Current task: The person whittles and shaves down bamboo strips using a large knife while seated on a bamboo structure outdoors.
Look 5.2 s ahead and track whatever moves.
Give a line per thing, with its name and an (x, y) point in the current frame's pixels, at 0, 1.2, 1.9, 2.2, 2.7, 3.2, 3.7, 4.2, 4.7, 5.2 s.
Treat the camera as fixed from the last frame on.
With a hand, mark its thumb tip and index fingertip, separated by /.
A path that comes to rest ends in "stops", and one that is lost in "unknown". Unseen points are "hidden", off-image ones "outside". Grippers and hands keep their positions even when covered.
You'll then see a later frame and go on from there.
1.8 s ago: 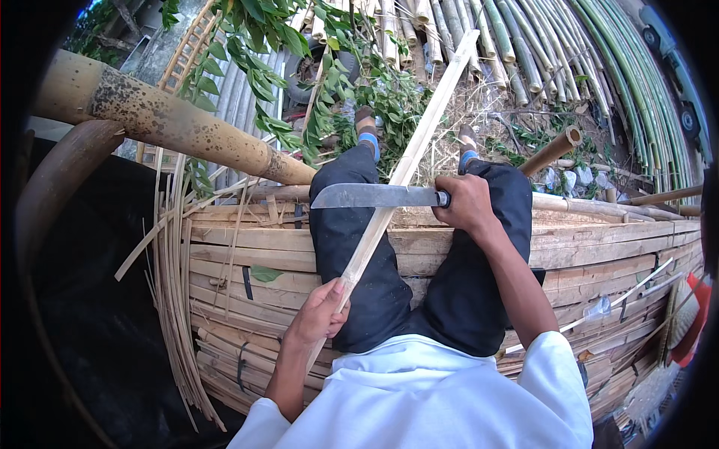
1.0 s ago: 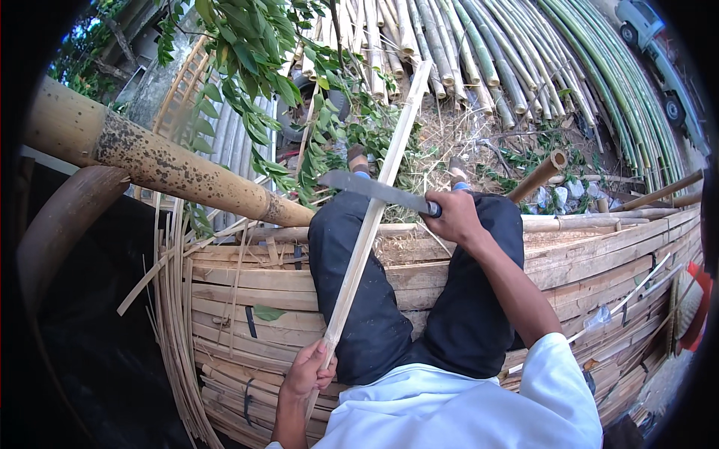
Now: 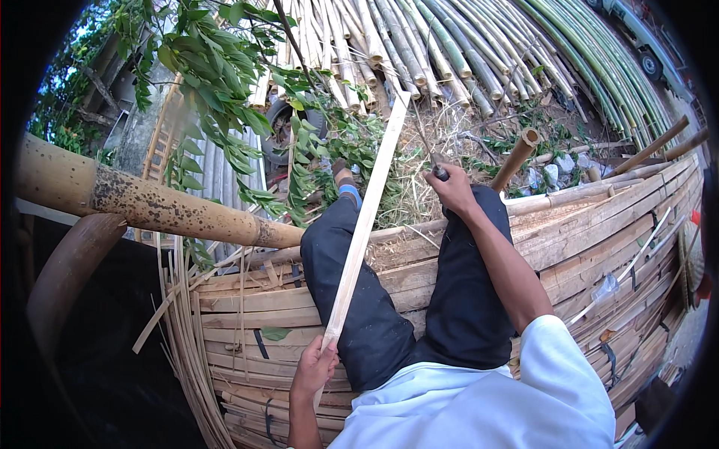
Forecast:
large knife with black handle: (426, 144) (397, 140) (373, 168) (327, 266) (328, 265) (336, 245) (374, 155) (381, 152) (364, 182) (369, 163)
long flat bamboo strip: (361, 238) (360, 240) (332, 233) (340, 242) (353, 247) (349, 245) (343, 261) (354, 240) stops
left hand: (334, 339)/(334, 347) (320, 348)/(327, 362) (326, 289)/(326, 290) (336, 267)/(333, 263) (350, 271)/(342, 267) (345, 274)/(336, 272) (340, 308)/(333, 306) (341, 316)/(333, 311) (339, 331)/(331, 323) (338, 336)/(329, 328)
right hand: (426, 172)/(434, 177) (423, 168)/(426, 169) (399, 198)/(408, 193) (379, 261)/(374, 246) (376, 262)/(380, 252) (387, 240)/(387, 235) (410, 185)/(414, 189) (408, 181)/(413, 185) (401, 195)/(406, 194) (404, 184)/(409, 186)

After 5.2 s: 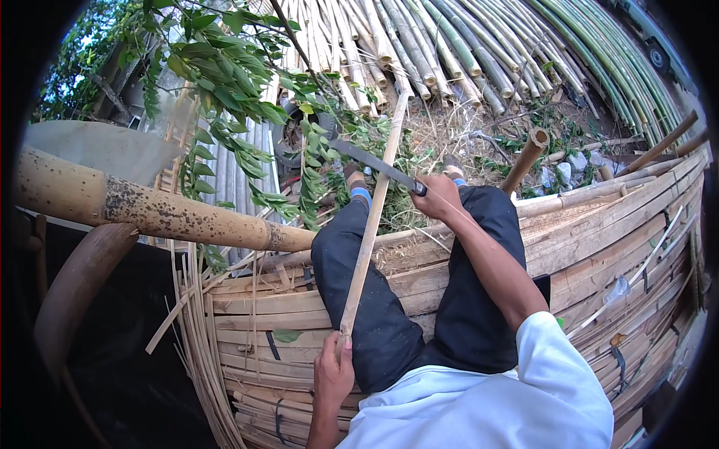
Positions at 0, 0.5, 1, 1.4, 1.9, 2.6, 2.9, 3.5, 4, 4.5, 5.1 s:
large knife with black handle: (380, 166) (380, 155) (381, 150) (420, 141) (340, 247) (336, 267) (335, 257) (356, 205) (417, 135) (337, 221) (319, 264)
long flat bamboo strip: (365, 249) (354, 250) (362, 259) (361, 259) (350, 237) (352, 244) (352, 240) (354, 249) (366, 257) (346, 257) (348, 250)
left hand: (348, 339)/(340, 331) (341, 346)/(336, 339) (339, 355)/(336, 350) (341, 344)/(336, 340) (349, 273)/(341, 269) (353, 272)/(346, 267) (354, 269)/(342, 262) (357, 283)/(347, 281) (364, 288)/(356, 289) (344, 272)/(335, 273) (346, 275)/(343, 275)
right hand: (415, 187)/(420, 188) (415, 181)/(417, 181) (416, 175)/(421, 176) (417, 176)/(422, 185) (382, 248)/(383, 238) (381, 260)/(380, 248) (383, 256)/(381, 244) (391, 223)/(395, 220) (417, 170)/(423, 180) (376, 239)/(379, 232) (373, 261)/(375, 254)

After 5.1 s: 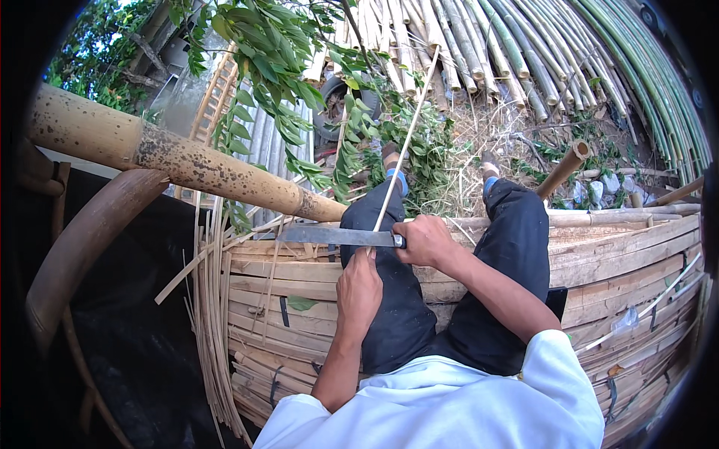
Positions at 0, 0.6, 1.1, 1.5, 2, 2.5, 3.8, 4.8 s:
large knife with black handle: (346, 237) (347, 241) (350, 241) (389, 166) (376, 212) (390, 184) (435, 147) (406, 142)
long flat bamboo strip: (377, 227) (381, 231) (383, 230) (349, 237) (375, 243) (363, 250) (402, 224) (383, 223)
left hand: (372, 251)/(369, 251) (373, 261)/(370, 267) (370, 259)/(365, 267) (343, 276)/(340, 285) (363, 279)/(356, 290) (351, 298)/(347, 306) (354, 323)/(352, 326) (349, 328)/(346, 335)
right hand: (400, 242)/(403, 235) (403, 248)/(405, 240) (405, 243)/(409, 232) (430, 193)/(434, 193) (431, 224)/(433, 219) (443, 204)/(448, 203) (484, 166)/(490, 166) (466, 160)/(471, 160)

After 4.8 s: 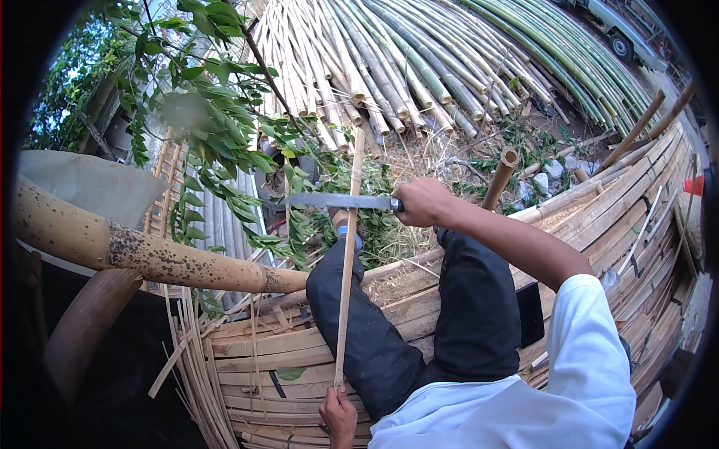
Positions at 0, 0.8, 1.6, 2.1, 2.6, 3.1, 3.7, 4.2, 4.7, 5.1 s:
large knife with black handle: (348, 201) (449, 121) (423, 132) (319, 215) (399, 191) (410, 197) (500, 117) (458, 161) (454, 189) (386, 216)
long flat bamboo strip: (346, 281) (371, 280) (326, 299) (283, 316) (213, 263) (327, 70) (516, 102) (478, 131) (425, 192) (385, 204)
left hand: (343, 384)/(343, 391) (347, 389)/(346, 394) (316, 341)/(312, 350) (288, 324)/(275, 323) (370, 312)/(375, 308) (359, 279)/(354, 259) (402, 250)/(381, 217) (397, 268)/(379, 260) (377, 322)/(358, 317) (372, 312)/(354, 321)
right hand: (407, 202)/(412, 201) (437, 131)/(443, 141) (418, 162)/(425, 146) (367, 232)/(374, 213) (383, 206)/(399, 197) (392, 208)/(400, 205) (446, 156)/(448, 167) (435, 202)/(433, 212) (415, 219)/(414, 219) (399, 268)/(394, 259)

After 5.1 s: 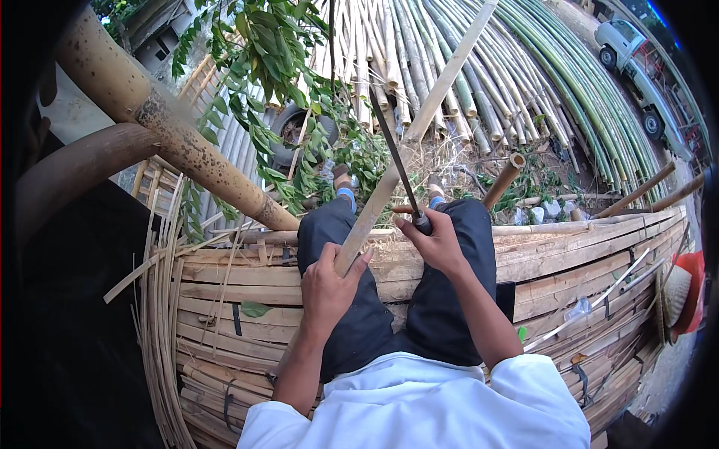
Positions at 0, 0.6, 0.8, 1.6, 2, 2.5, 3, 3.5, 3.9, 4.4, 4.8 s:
large knife with black handle: (400, 168) (361, 224) (369, 185) (369, 189) (378, 175) (369, 189) (421, 127) (428, 143) (338, 236) (331, 256) (332, 257)
long flat bamboo strip: (404, 155) (396, 175) (381, 174) (385, 185) (384, 191) (378, 201) (389, 213) (379, 221) (363, 233) stops
left hand: (364, 249)/(342, 257) (364, 275)/(346, 285) (358, 281)/(343, 291) (362, 281)/(347, 294) (363, 288)/(348, 300) (356, 294)/(343, 304) (357, 303)/(339, 313) (356, 290)/(344, 295) (355, 257)/(359, 272) (361, 263)/(354, 257) (355, 266)/(348, 270)
right hand: (398, 218)/(395, 210) (418, 226)/(421, 221) (413, 216)/(417, 212) (408, 208)/(413, 206) (412, 199)/(416, 200) (417, 196)/(421, 196) (411, 179)/(409, 181) (397, 186)/(405, 197) (382, 253)/(386, 242) (388, 255)/(392, 248) (391, 242)/(397, 237)

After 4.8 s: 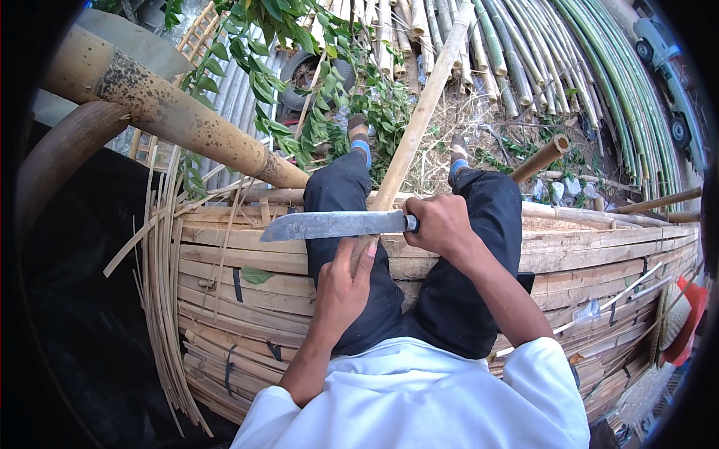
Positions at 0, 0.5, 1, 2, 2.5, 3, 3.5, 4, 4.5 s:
large knife with black handle: (343, 224) (358, 211) (443, 99) (408, 131) (461, 97) (449, 130) (426, 129) (449, 103) (357, 193)
long flat bamboo strip: (384, 202) (393, 190) (406, 168) (398, 168) (384, 157) (413, 164) (397, 188) (396, 199) (381, 190)
left hand: (370, 245)/(361, 246) (364, 264)/(354, 270) (355, 292)/(345, 294) (343, 298)/(335, 303) (341, 275)/(336, 279) (355, 276)/(349, 278) (372, 248)/(366, 231) (368, 275)/(374, 265) (359, 254)/(362, 254)
right hand: (412, 213)/(419, 208) (427, 202)/(432, 195) (466, 141)/(471, 144) (455, 133)/(462, 132) (454, 121)/(458, 131) (438, 140)/(445, 147) (398, 173)/(403, 181) (416, 148)/(424, 163) (402, 220)/(418, 213)

